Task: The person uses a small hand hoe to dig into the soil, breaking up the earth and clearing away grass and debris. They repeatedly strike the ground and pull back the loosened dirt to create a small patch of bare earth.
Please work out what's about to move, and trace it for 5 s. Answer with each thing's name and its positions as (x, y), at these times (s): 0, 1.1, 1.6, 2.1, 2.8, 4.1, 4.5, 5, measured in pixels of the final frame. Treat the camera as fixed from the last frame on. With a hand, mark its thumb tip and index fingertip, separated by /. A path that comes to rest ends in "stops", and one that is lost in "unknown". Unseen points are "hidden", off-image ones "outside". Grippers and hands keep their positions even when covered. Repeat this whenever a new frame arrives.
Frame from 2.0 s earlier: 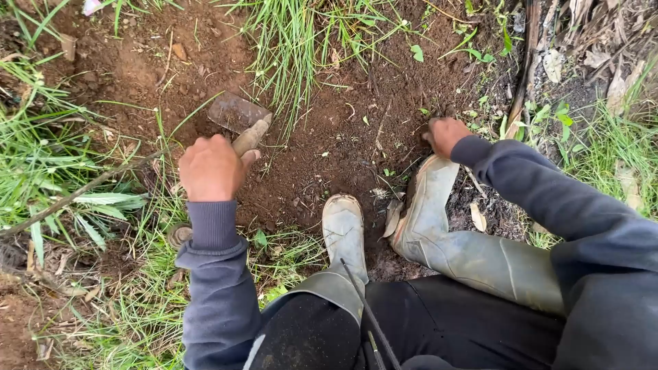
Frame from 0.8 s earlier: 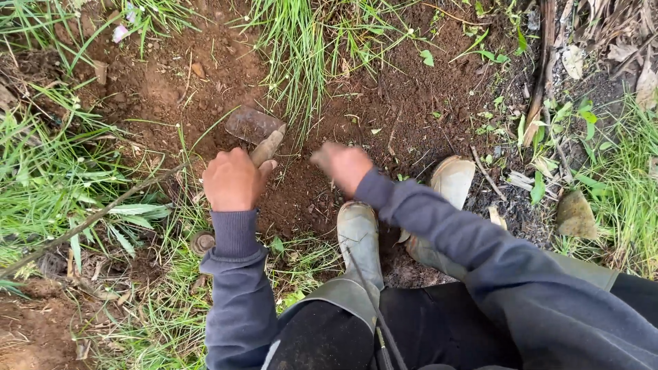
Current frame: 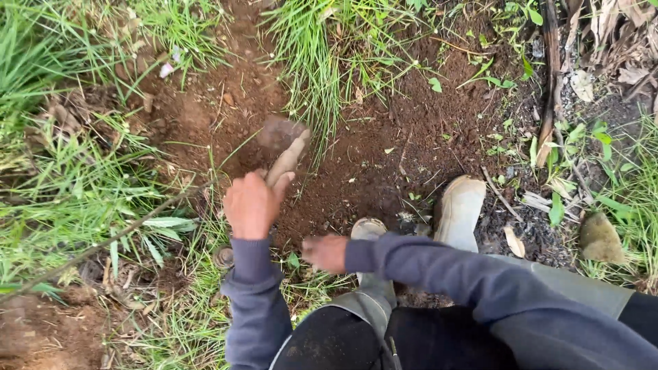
small hand hoe with wooden handle: (288, 156) (373, 138) (350, 117) (425, 73) (405, 76) (405, 93) (408, 98) (436, 93)
left hand: (291, 180)/(268, 186) (351, 173)/(331, 156) (346, 157)/(333, 151) (416, 100)/(393, 97) (417, 104)/(397, 121) (416, 110)/(404, 137) (398, 107)/(382, 139) (431, 121)/(411, 135)
right hand: (316, 261)/(308, 257) (438, 123)/(444, 110) (406, 46)/(411, 54) outside (458, 60)/(482, 46) (431, 102)/(428, 108) (464, 104)/(459, 108) (431, 106)/(422, 117)

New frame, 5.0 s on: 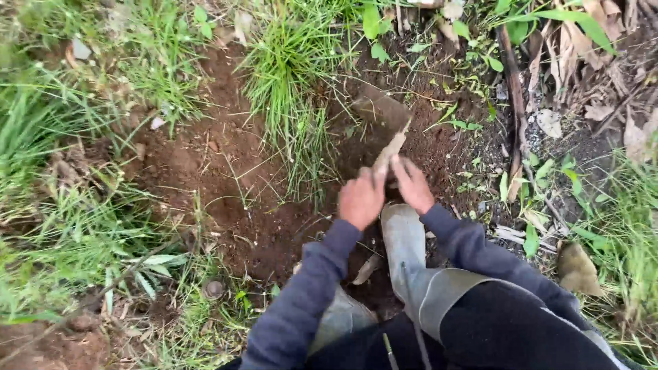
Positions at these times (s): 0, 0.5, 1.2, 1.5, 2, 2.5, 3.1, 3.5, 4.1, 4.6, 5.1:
small hand hoe with wooden handle: (393, 144) (425, 98) (412, 88) (409, 93) (443, 148) (417, 93) (447, 144) (399, 141) (448, 72) (430, 161) (398, 140)
left hand: (386, 172)/(375, 181) (248, 235)/(238, 226) (230, 250)/(226, 246) (240, 255)/(235, 251) (222, 259)/(216, 259) (236, 248)/(231, 249) (238, 259)/(231, 258) (231, 259)/(223, 257) (239, 244)/(233, 238) (236, 259)/(229, 254) (234, 255)/(228, 245)
right hand: (389, 155)/(387, 160) (414, 123)/(421, 116) (411, 124)/(411, 110) (395, 116)/(405, 97) (433, 182)/(448, 167) (430, 110)/(425, 101) (445, 153)/(452, 162) (395, 161)/(399, 169) (457, 97)/(441, 102) (438, 180)/(444, 179) (393, 160)/(402, 169)

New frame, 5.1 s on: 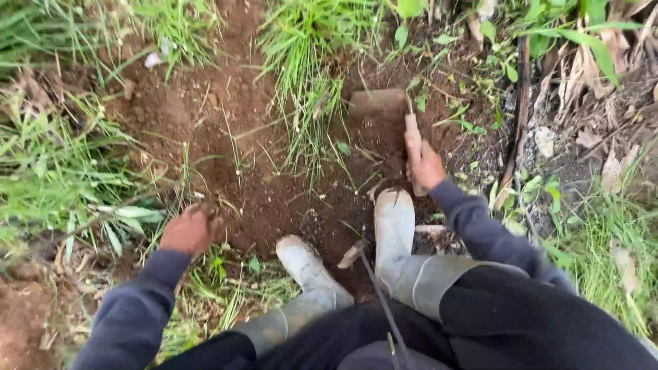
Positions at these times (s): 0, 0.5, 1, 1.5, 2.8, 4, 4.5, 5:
small hand hoe with wooden handle: (411, 127) (473, 65) (433, 152) (467, 45) (470, 19) (386, 105) (392, 97) (449, 17)
left hand: (221, 217)/(214, 207) (231, 218)/(222, 213) (216, 223)/(206, 222) (222, 218)/(216, 213) (228, 213)/(220, 212) (223, 225)/(215, 226) (223, 234)/(216, 232) (229, 217)/(221, 206)
right hand: (403, 146)/(408, 157) (465, 102)/(454, 103) (437, 173)/(444, 175) (430, 74)/(422, 73) (469, 39)/(452, 33) (402, 135)/(409, 133) (384, 124)/(388, 127) (408, 70)/(401, 80)

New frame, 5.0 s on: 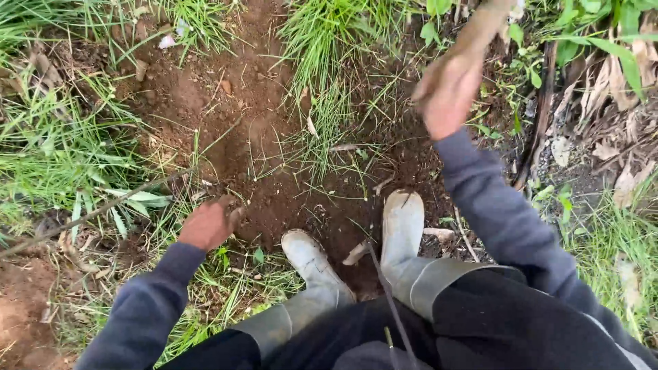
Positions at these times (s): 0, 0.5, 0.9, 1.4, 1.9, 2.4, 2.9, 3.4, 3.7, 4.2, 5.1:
small hand hoe with wooden handle: (487, 21) (390, 121) (359, 144) (374, 106) (388, 26) (387, 48) (345, 30) (309, 67) (257, 89) (255, 85) (256, 94)
bunch of cut grass: (329, 144) (329, 144) (329, 144) (329, 144) (329, 144) (329, 144) (329, 144) (329, 144) (329, 144) (345, 139) (390, 130)
left hand: (241, 210)/(233, 199) (280, 209)/(274, 201) (368, 167)/(349, 160) (377, 121)/(364, 119) (386, 76)/(387, 85) (383, 94)/(387, 110) (347, 81)/(369, 105) (309, 110)/(326, 125) (260, 112)/(234, 111) (250, 104)/(230, 111) (263, 113)/(238, 116)
right hand: (437, 73)/(429, 82) (406, 148)/(399, 170) (375, 197)/(377, 192) (377, 200)/(382, 194) (379, 201)/(383, 194) (377, 199)/(382, 188) (378, 196)/(380, 185) (380, 186)/(381, 180) (329, 148)/(303, 120) (357, 145)/(357, 141) (388, 158)/(392, 179)

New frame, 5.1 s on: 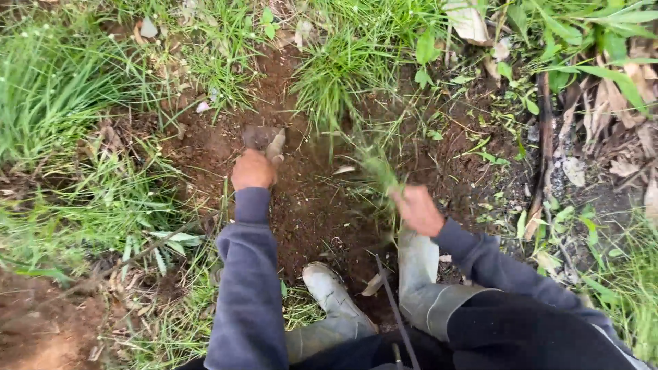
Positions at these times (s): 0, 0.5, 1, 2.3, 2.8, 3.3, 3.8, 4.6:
right hand: (393, 192)/(399, 211) (402, 110)/(429, 76) (359, 188)/(354, 177) (391, 199)/(399, 169) (425, 171)/(423, 168) (336, 176)/(329, 157) (356, 144)/(358, 142) (435, 125)/(432, 124)

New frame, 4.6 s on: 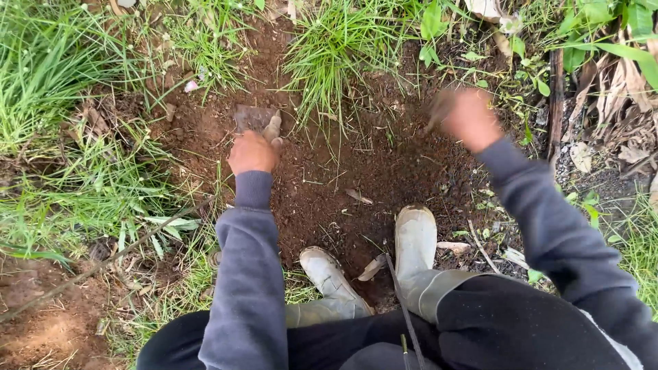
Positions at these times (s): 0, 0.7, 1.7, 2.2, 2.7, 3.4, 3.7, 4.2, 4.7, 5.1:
small hand hoe with wooden handle: (270, 127) (267, 124) (269, 128) outside (373, 27) outside (430, 73) (405, 92) (365, 1) (446, 42)
left hand: (278, 144)/(257, 148) (281, 144)/(261, 149) (265, 138)/(254, 124) (273, 27)/outside (373, 93)/(367, 77) (397, 6)/(391, 24) (442, 99)/(428, 109) (415, 118)/(401, 127) (383, 24)/(388, 34) (445, 74)/(446, 90)
right hand: (437, 110)/(434, 109) (356, 125)/(345, 115) (368, 95)/(374, 94) (465, 169)/(468, 162) (418, 158)/(419, 156) (389, 163)/(387, 155) (484, 134)/(479, 134) (442, 128)/(439, 126) (501, 117)/(497, 118) (498, 109)/(493, 110)

